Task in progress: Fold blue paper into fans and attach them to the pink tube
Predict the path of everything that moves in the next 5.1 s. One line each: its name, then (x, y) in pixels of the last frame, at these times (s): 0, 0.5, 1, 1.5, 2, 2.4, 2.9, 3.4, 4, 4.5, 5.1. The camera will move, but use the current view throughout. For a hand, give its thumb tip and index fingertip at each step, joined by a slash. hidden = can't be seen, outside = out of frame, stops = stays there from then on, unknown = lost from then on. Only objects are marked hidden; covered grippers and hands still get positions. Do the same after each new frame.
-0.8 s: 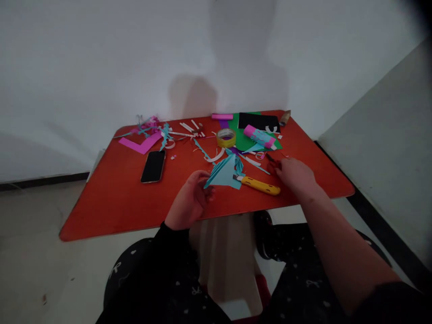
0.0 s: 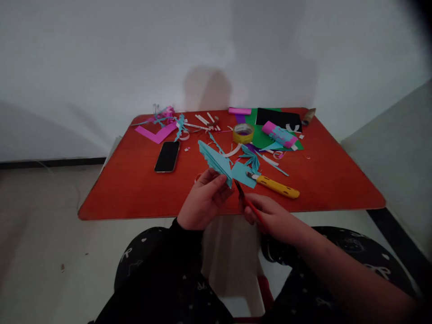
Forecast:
pleated light blue paper: (217, 162) (220, 163) (219, 165) (220, 164) (226, 165) (225, 166) (228, 169) (228, 170) (229, 172) (232, 174) (235, 176)
left hand: (226, 177)/(220, 174) (231, 180)/(226, 175) (231, 180)/(225, 175) (230, 180)/(224, 176) (234, 184)/(229, 178) (235, 185)/(230, 180) (238, 189)/(231, 184) (226, 174)/(223, 177) (229, 177)/(221, 184) (231, 179)/(223, 187) (235, 182)/(226, 191)

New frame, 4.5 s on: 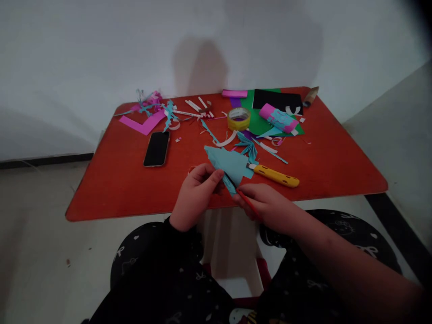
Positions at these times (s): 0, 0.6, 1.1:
pleated light blue paper: (225, 167) (229, 169) (232, 172)
left hand: (225, 172)/(217, 181) (229, 175)/(220, 185) (231, 181)/(222, 189)

